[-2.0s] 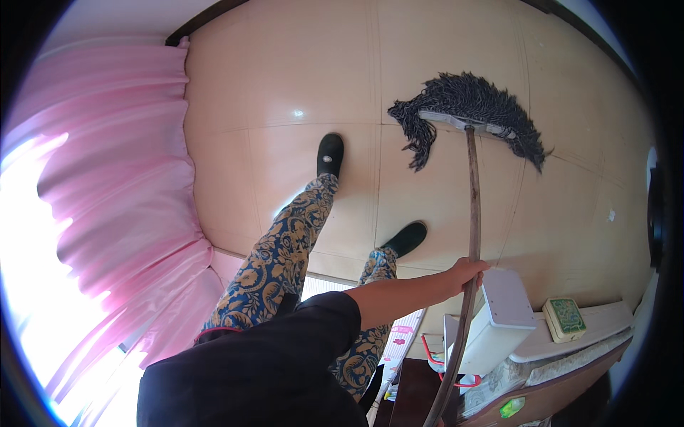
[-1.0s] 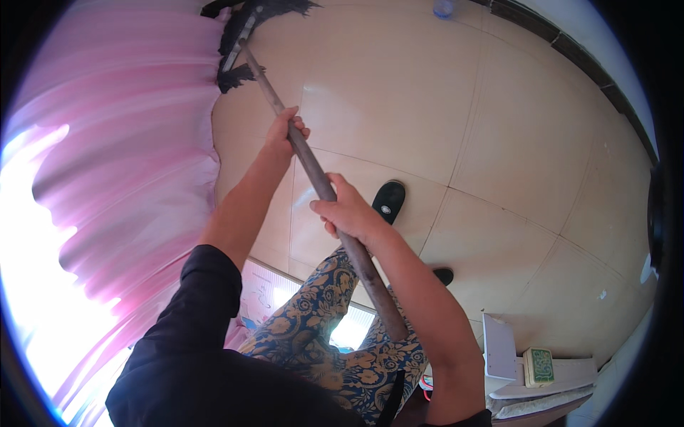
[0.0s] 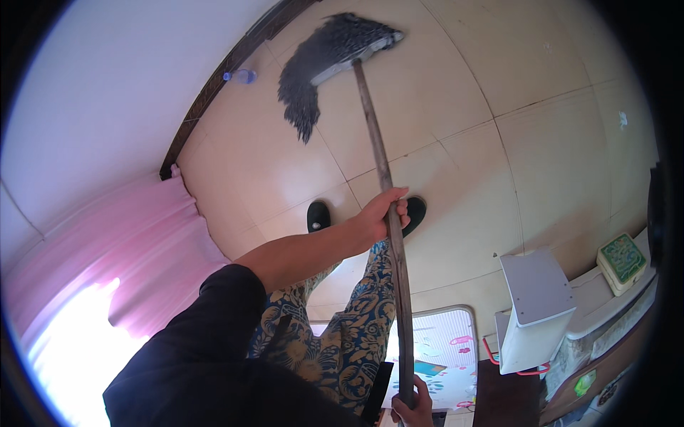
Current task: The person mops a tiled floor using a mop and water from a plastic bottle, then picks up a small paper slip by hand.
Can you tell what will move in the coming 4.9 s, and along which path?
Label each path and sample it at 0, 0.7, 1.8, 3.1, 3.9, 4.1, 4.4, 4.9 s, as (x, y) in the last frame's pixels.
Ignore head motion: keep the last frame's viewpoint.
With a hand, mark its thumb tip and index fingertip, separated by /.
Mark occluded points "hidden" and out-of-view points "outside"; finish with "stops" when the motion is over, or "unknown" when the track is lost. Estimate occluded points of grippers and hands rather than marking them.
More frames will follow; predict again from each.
string mop with wooden handle: (382, 165) (502, 82) (401, 33) (268, 113) (470, 78) (481, 132) (457, 177) (430, 166)
small clear plastic bottle: (242, 77) (242, 77) (242, 144) (247, 159) (264, 89) (274, 83) (274, 81) (280, 134)
left hand: (408, 189)/(400, 198) (414, 105)/(407, 113) (247, 157)/(242, 156) (247, 179)/(241, 176) (255, 103)/(251, 94) (262, 96)/(258, 86) (269, 93)/(259, 74) (417, 169)/(404, 171)
right hand: (396, 400)/(410, 377) (478, 221)/(492, 212) (432, 72)/(441, 66) (277, 149)/(293, 141) (473, 148)/(481, 147) (426, 274)/(430, 265) (319, 370)/(326, 365) (250, 375)/(261, 372)

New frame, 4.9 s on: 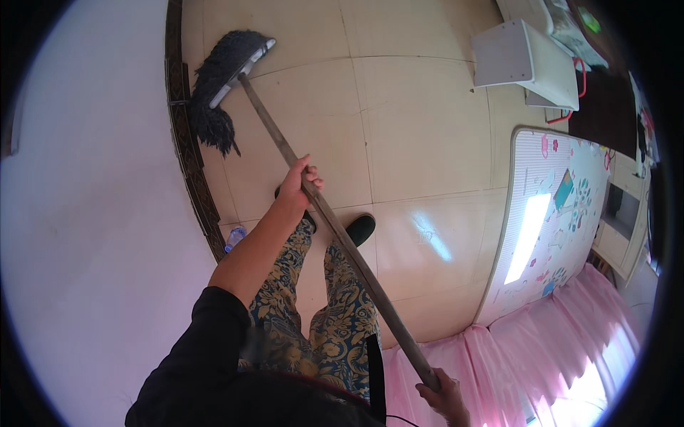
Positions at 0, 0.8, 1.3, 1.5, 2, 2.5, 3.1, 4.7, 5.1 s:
string mop with wooden handle: (284, 149) (370, 266) (340, 135) (343, 103) (316, 155) (296, 145) outside outside (233, 8)
left hand: (303, 157)/(302, 168) (387, 293)/(379, 301) (348, 143)/(338, 153) (337, 68)/(330, 75) (378, 234)/(372, 242) (339, 184)/(335, 192) outside/(255, 3) outside (279, 16)/(275, 21)
right hand: (418, 390)/(426, 380) outside (388, 383)/(382, 367) (393, 338)/(388, 314) (422, 411)/(427, 396) (437, 379)/(446, 364) (331, 192)/(345, 179) (286, 79)/(307, 83) (506, 206)/(499, 200)

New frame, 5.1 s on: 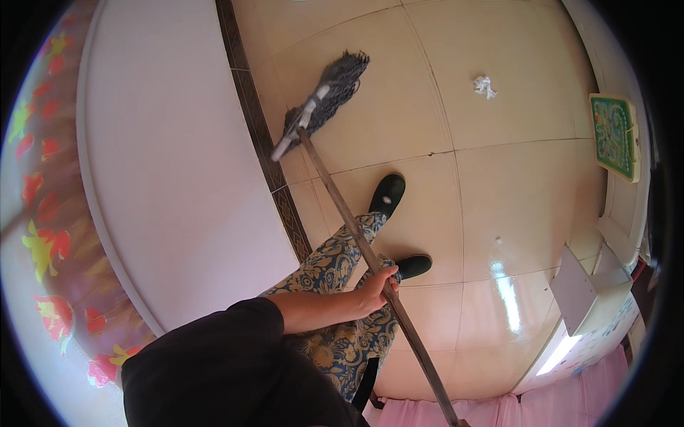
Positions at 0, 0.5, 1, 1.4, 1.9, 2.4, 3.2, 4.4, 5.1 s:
string mop with wooden handle: (346, 216) (335, 175) (387, 68) (472, 110) (436, 139) (409, 243) (443, 284) (445, 270) (525, 291)
left hand: (394, 263)/(391, 270) (368, 193)/(358, 201) (411, 79)/(404, 87) (488, 81)/(481, 86) (437, 150)/(428, 154) (422, 323)/(412, 324) (438, 316)/(432, 315) (434, 375)/(424, 373) (520, 301)/(513, 302)
right hand: (456, 426)/(461, 419) (440, 395)/(448, 386) (377, 365)/(386, 355) (433, 277)/(441, 271) (376, 375)/(386, 369) (356, 414)/(365, 411) outside outside outside

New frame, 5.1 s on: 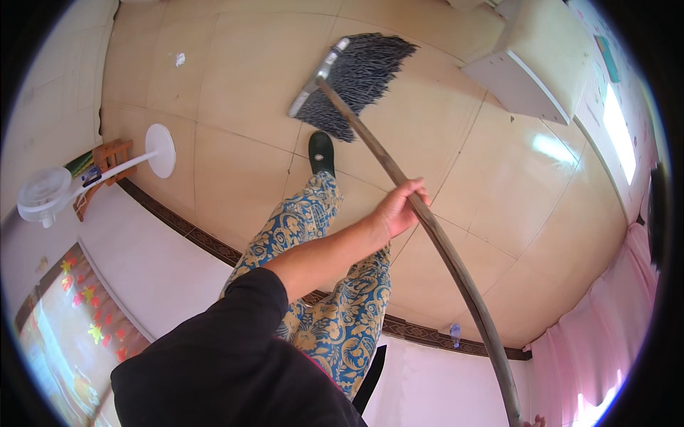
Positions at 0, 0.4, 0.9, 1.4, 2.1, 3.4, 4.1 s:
string mop with wooden handle: (392, 171) (224, 129) (257, 126) (385, 122) (190, 17) (321, 46) (190, 24)
left hand: (419, 178)/(415, 186) (231, 102)/(227, 110) (292, 125)/(288, 135) (437, 138)/(433, 149) (217, 19)/(219, 27) (350, 4)/(353, 18) (218, 28)/(219, 32)
right hand: (540, 422)/(540, 416) (399, 286)/(397, 271) (502, 320)/(502, 312) (559, 415)/(559, 408) (332, 54)/(358, 66) unknown

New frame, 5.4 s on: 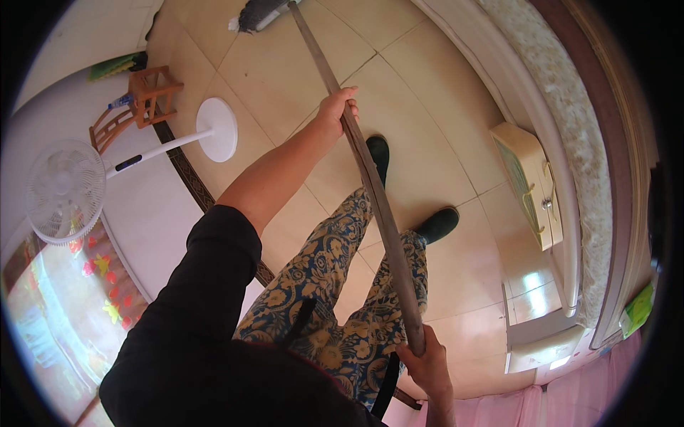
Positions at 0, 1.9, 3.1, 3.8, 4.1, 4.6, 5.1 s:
string mop with wooden handle: (332, 85) (380, 126) (447, 160) (416, 234) (433, 205) (449, 200) (360, 118)
left hand: (358, 87)/(352, 96) (406, 143)/(400, 154) (470, 187)/(459, 195) (449, 293)/(439, 301) (479, 257)/(466, 267) (485, 230)/(472, 246) (381, 127)/(378, 141)
right hand: (402, 349)/(414, 335) (414, 405)/(423, 396) outside/(427, 424) outside outside outside (441, 415)/(456, 402)

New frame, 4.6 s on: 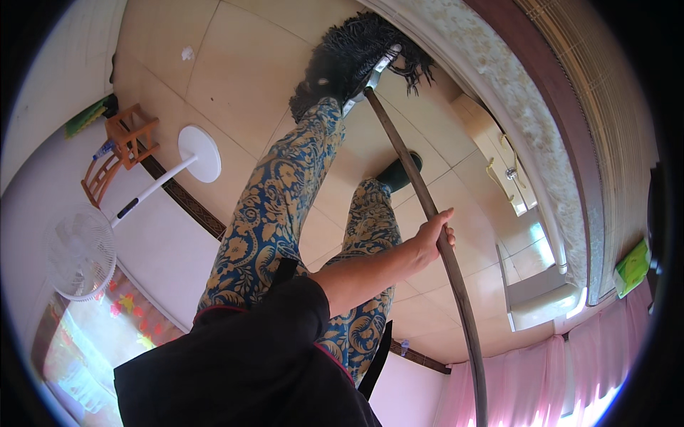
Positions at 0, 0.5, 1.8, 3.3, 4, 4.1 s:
string mop with wooden handle: (418, 184) (313, 134) (289, 178) (333, 134) (164, 26) (163, 24)
left hand: (453, 210)/(443, 225) (339, 132)/(339, 144) (328, 182)/(327, 188) (359, 193)/(358, 206) (180, 4)/(177, 12) (177, 4)/(174, 11)
right hand: outside (438, 382)/(451, 369) (444, 352)/(460, 332) (428, 416)/(441, 408) (160, 120)/(172, 112) (159, 117)/(166, 111)

